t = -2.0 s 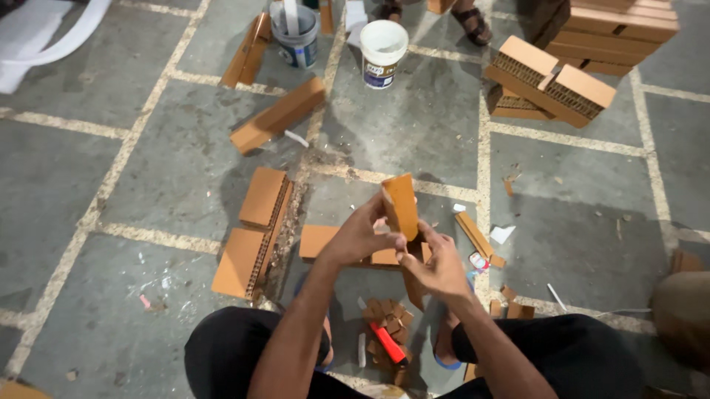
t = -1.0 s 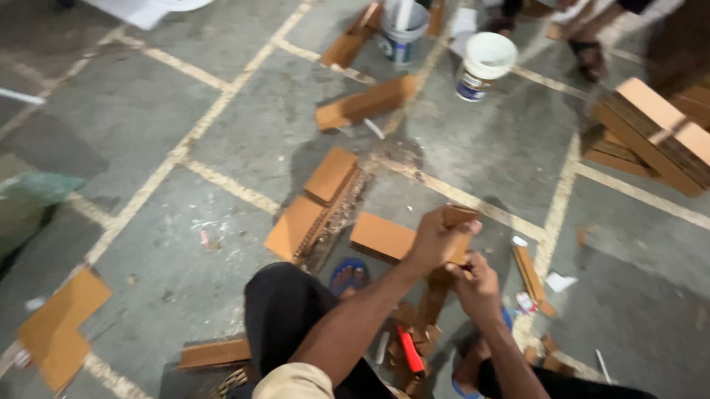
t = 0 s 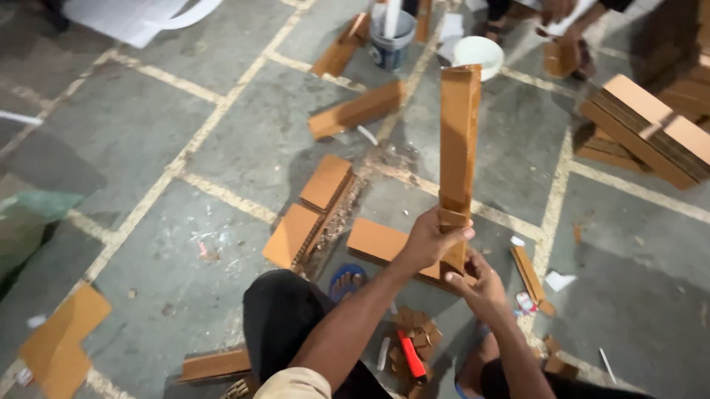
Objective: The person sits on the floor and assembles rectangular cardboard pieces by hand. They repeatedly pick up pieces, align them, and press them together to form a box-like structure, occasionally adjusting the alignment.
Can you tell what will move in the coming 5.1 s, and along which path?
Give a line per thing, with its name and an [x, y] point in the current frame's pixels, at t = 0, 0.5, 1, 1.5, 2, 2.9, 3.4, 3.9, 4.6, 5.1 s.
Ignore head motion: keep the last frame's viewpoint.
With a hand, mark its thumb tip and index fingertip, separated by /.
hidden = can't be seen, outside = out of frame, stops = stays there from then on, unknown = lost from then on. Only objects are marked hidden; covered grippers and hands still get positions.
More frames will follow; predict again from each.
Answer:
notched cardboard angle strip: [457, 172] [464, 172] [454, 193] [487, 201] [435, 212] [418, 230] [420, 237] [424, 251] stops
honeycomb cardboard block assembly: [408, 252] [408, 252] [408, 252] [408, 252] [408, 252] [416, 241] [418, 244] [421, 257] stops
left hand: [472, 233]/[469, 221] [473, 232]/[468, 222] [454, 238]/[460, 219] [455, 244]/[465, 231] [389, 269]/[387, 269] [393, 264]/[410, 220] [392, 256]/[413, 230] [400, 264]/[415, 239] [369, 221]/[363, 215] [367, 224]/[359, 215]
right hand: [454, 271]/[461, 247] [451, 270]/[454, 264] [476, 265]/[461, 247] [469, 265]/[458, 250] [463, 263]/[471, 246] [430, 271]/[446, 229] [434, 271]/[444, 235] [440, 283]/[446, 255] [498, 264]/[494, 267] [497, 264]/[501, 265]

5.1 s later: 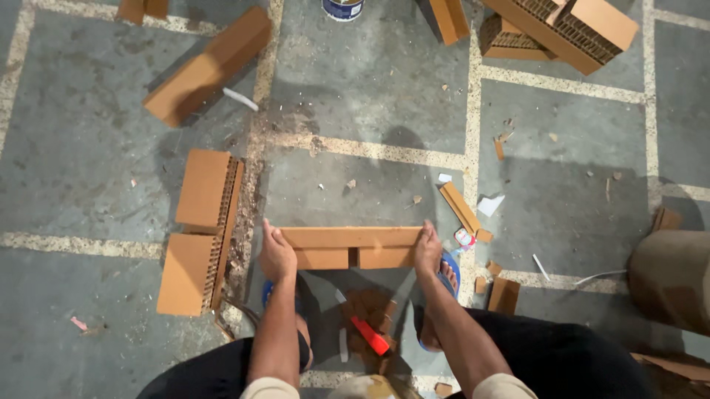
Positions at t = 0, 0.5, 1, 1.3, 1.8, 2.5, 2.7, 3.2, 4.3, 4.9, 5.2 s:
left hand: [277, 229]/[264, 219] [349, 276]/[345, 224] [337, 266]/[345, 227] [334, 264]/[346, 229] [337, 254]/[340, 230] [336, 258]/[341, 234] [332, 263]/[338, 232] [336, 258]/[344, 231] [334, 267]/[344, 232] [340, 268]/[345, 231] [358, 250]/[341, 229]
right hand: [428, 223]/[431, 218] [369, 275]/[379, 222] [373, 266]/[376, 226] [370, 269]/[371, 239] [328, 221]/[332, 202] [338, 238]/[351, 207] [348, 257]/[360, 221] [335, 279]/[350, 246] [397, 225]/[407, 206] [373, 269]/[367, 233] [378, 273]/[369, 236]

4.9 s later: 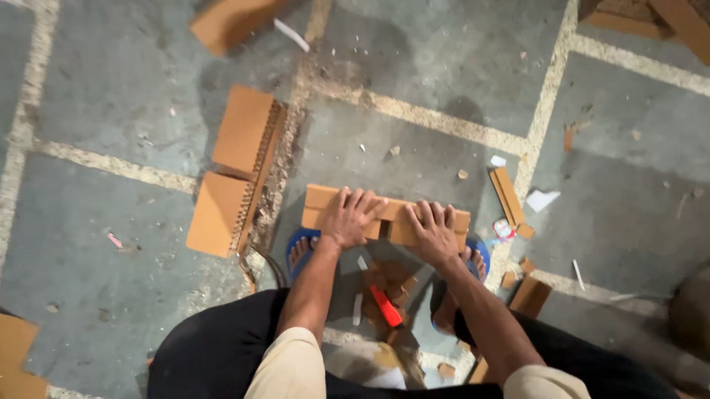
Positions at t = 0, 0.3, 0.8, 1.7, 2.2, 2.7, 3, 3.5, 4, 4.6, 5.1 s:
notched cardboard angle strip: [388, 208] [388, 208] [392, 213] [387, 211] [391, 237] [395, 239] [390, 240] [396, 238] [396, 238] [392, 235] [399, 239]
honeycomb cardboard block assembly: [385, 223] [385, 222] [388, 227] [385, 223] [393, 222] [396, 228] [391, 228] [398, 225] [397, 226] [393, 222] [399, 227]
left hand: [372, 235]/[386, 199] [395, 222]/[381, 195] [398, 186]/[376, 183] [311, 191]/[311, 198] [320, 204]/[317, 203] [398, 216]/[392, 199] [398, 211]/[387, 201] [374, 204]/[357, 190] [358, 200]/[342, 189] [355, 198]/[341, 191] [415, 214]/[394, 201]
right hand: [405, 243]/[409, 206] [410, 247]/[409, 209] [411, 244]/[404, 211] [464, 216]/[466, 216] [479, 229]/[473, 225] [408, 220]/[421, 202] [404, 215]/[414, 200] [443, 224]/[460, 205] [357, 220]/[376, 191] [417, 221]/[438, 201] [414, 216]/[422, 206]

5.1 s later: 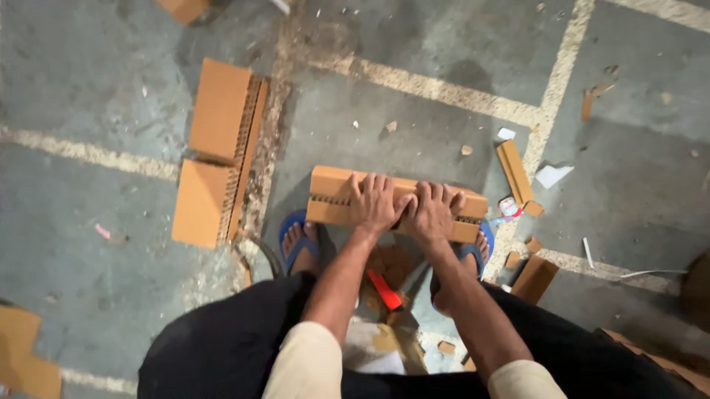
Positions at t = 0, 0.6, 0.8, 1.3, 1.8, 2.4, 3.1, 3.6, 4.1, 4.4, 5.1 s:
honeycomb cardboard block assembly: [397, 207] [395, 205] [395, 206] [400, 200] [404, 203] [409, 207] [409, 207] [409, 207] [401, 210] [396, 237] [401, 235]
left hand: [412, 197]/[390, 183] [339, 187]/[332, 179] [327, 183]/[325, 180] [324, 172]/[311, 165] [384, 215]/[387, 191] [523, 302]/[553, 242] [465, 260]/[479, 216] [339, 202]/[305, 197] [325, 202]/[305, 200] [339, 207]/[302, 193] [331, 193]/[306, 179]
right hand: [410, 198]/[420, 186] [446, 205]/[454, 193] [452, 204]/[456, 198] [479, 180]/[467, 179] unknown

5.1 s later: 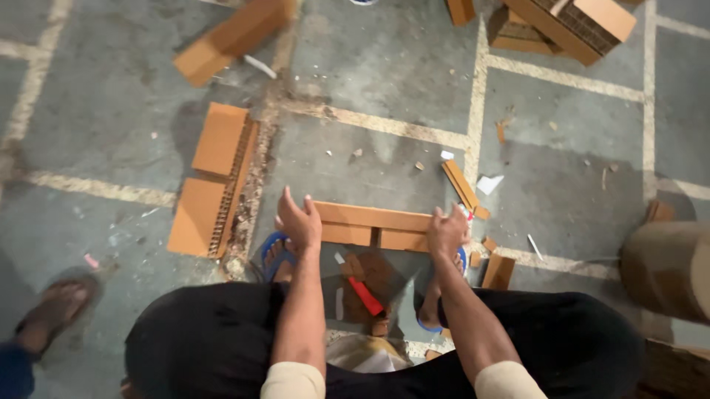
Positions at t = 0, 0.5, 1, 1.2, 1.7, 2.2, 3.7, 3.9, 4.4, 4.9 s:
notched cardboard angle strip: [375, 218] [387, 201] [388, 209] [393, 205] [388, 209] [388, 212] [387, 229] [388, 225] [382, 206] [388, 204]
honeycomb cardboard block assembly: [375, 229] [386, 211] [387, 218] [393, 215] [388, 216] [387, 221] [388, 220] [388, 217] [382, 217] [387, 213]
left hand: [313, 195]/[292, 185] [383, 194]/[380, 186] [368, 189]/[358, 177] [330, 174]/[316, 173] [315, 185]/[316, 197] [304, 184]/[308, 189] [323, 197]/[307, 198] [324, 202]/[313, 210] [319, 204]/[307, 206] [377, 186]/[370, 184]
right hand: [436, 206]/[454, 199] [391, 186]/[396, 170] [400, 196]/[408, 185] [450, 192]/[457, 194] [473, 190]/[458, 202] [483, 193]/[461, 196] [447, 205]/[462, 206] [454, 204]/[452, 220] [447, 207]/[449, 210] [390, 180]/[400, 165]

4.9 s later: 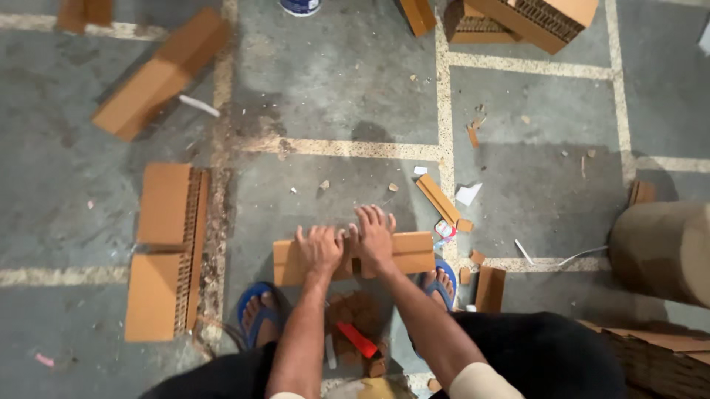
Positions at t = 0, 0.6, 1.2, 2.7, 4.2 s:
notched cardboard angle strip: [354, 247] [361, 236] [361, 238] [360, 270] [356, 266]
left hand: [340, 230]/[332, 227] [327, 219]/[308, 213] [276, 226]/[281, 244] [354, 242]/[344, 234] [249, 242]/[262, 244]
right hand: [352, 224]/[360, 206] [386, 214]/[395, 207] [444, 212]/[432, 222] [358, 243]/[367, 227] [446, 221]/[426, 228]

